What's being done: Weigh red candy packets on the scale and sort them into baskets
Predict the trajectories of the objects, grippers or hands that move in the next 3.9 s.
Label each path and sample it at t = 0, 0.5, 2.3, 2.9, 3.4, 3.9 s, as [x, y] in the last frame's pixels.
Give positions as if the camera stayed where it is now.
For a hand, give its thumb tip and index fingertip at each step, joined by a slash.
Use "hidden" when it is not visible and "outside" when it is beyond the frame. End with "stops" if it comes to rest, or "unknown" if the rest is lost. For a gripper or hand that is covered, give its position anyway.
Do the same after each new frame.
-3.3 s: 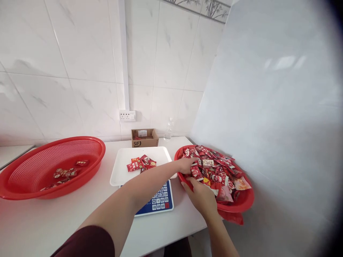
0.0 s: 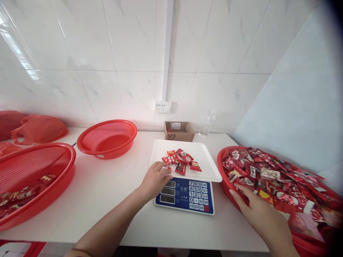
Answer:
bunch of small red candy packets: [170, 158] [170, 158] [170, 158] [169, 155] [138, 158] [109, 161]
bunch of red candy packets: [185, 161] [185, 161] [185, 161] [185, 161] [185, 161] [195, 164]
left hand: [170, 175]/[173, 174] [174, 179]/[171, 173] [167, 168]/[166, 153] [167, 156]/[173, 153] [163, 160]/[163, 146] [204, 171]/[197, 159]
right hand: [233, 189]/[235, 187] [233, 190]/[235, 187] [243, 187]/[244, 192] [242, 186]/[243, 190] [241, 186]/[242, 189] [241, 186]/[243, 192]

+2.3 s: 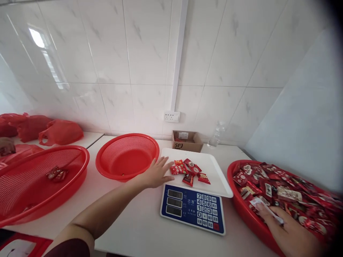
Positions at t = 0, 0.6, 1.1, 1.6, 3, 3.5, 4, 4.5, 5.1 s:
bunch of small red candy packets: [177, 168] [176, 163] [147, 164] [119, 165] stops
bunch of red candy packets: [193, 173] [193, 173] [193, 173] [204, 175] hidden [136, 165] stops
small white and red candy packet: [263, 208] [262, 208] [261, 208] [261, 208] [172, 177] stops
left hand: [175, 177]/[174, 162] [175, 164]/[181, 162] [171, 169]/[172, 155] [213, 183]/[206, 170] [142, 168]/[145, 163] [173, 167]/[176, 159] [171, 165]/[174, 159] [168, 163]/[171, 157] [167, 161]/[171, 155]
right hand: [257, 205]/[260, 212] [256, 204]/[258, 210] [255, 204]/[257, 208] [255, 204]/[258, 212] [224, 177]/[221, 163] [264, 200]/[261, 205] [266, 209]/[258, 188] [278, 184]/[273, 180] [267, 162]/[271, 156]

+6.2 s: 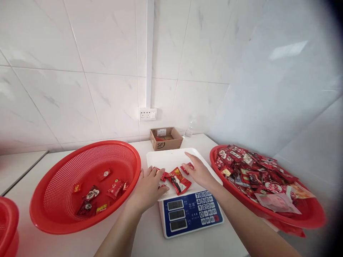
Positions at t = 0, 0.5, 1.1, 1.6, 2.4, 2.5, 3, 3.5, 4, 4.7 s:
dark red candy packet: hidden hidden hidden hidden hidden hidden hidden hidden [239, 156] [168, 166]
left hand: [167, 187]/[164, 170] [168, 187]/[166, 171] [162, 186]/[166, 181] [166, 186]/[167, 173] [163, 184]/[164, 170] unknown
right hand: [185, 162]/[185, 152] [177, 175]/[173, 168] [178, 181]/[174, 169] [237, 186]/[232, 176] [247, 179]/[240, 173] [249, 177]/[241, 169] [228, 168]/[226, 169] [224, 163]/[226, 158] [237, 154]/[235, 149] [177, 179]/[170, 173]

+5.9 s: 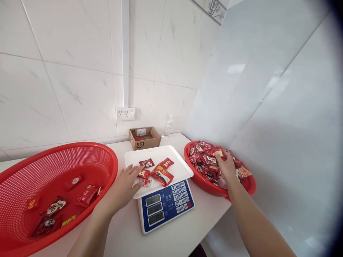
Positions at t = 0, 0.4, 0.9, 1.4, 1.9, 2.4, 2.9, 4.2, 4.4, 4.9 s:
large red and yellow candy packet: [162, 175] [162, 175] [162, 175] [162, 175] [162, 175] [162, 175] [152, 177] [161, 179] [160, 180] [160, 176]
dark red candy packet: [146, 163] [146, 163] [146, 163] [146, 163] [146, 163] [146, 163] [146, 163] [146, 163] [142, 163] [138, 163]
dark red candy packet with white logo: hidden hidden [225, 156] [213, 152] [151, 164] [148, 166] [147, 164] [148, 168] [148, 168] [145, 169]
left hand: [142, 180]/[143, 167] [141, 180]/[143, 165] [146, 183]/[147, 169] [144, 184]/[145, 172] [143, 187]/[145, 173] [144, 187]/[146, 173] [142, 181]/[144, 166] [137, 172]/[142, 171] [137, 169]/[141, 165] [136, 168]/[140, 162]
right hand: [216, 153]/[221, 149] [215, 153]/[224, 149] [220, 154]/[225, 148] [215, 152]/[214, 148] [162, 160]/[161, 152] [142, 170]/[143, 159] [147, 187]/[145, 165] [157, 174]/[153, 162] [155, 178]/[149, 169] [143, 177]/[142, 162]

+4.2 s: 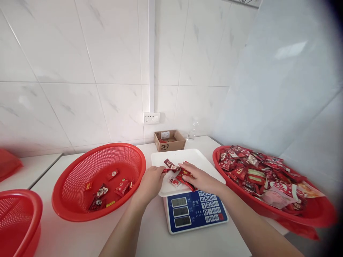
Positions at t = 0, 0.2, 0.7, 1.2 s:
left hand: [163, 172]/[167, 171] [163, 169]/[167, 166] [162, 168]/[166, 163] [161, 166]/[164, 161]
right hand: [182, 176]/[178, 164] [181, 179]/[175, 171] [168, 177]/[168, 163] [180, 182]/[177, 169]

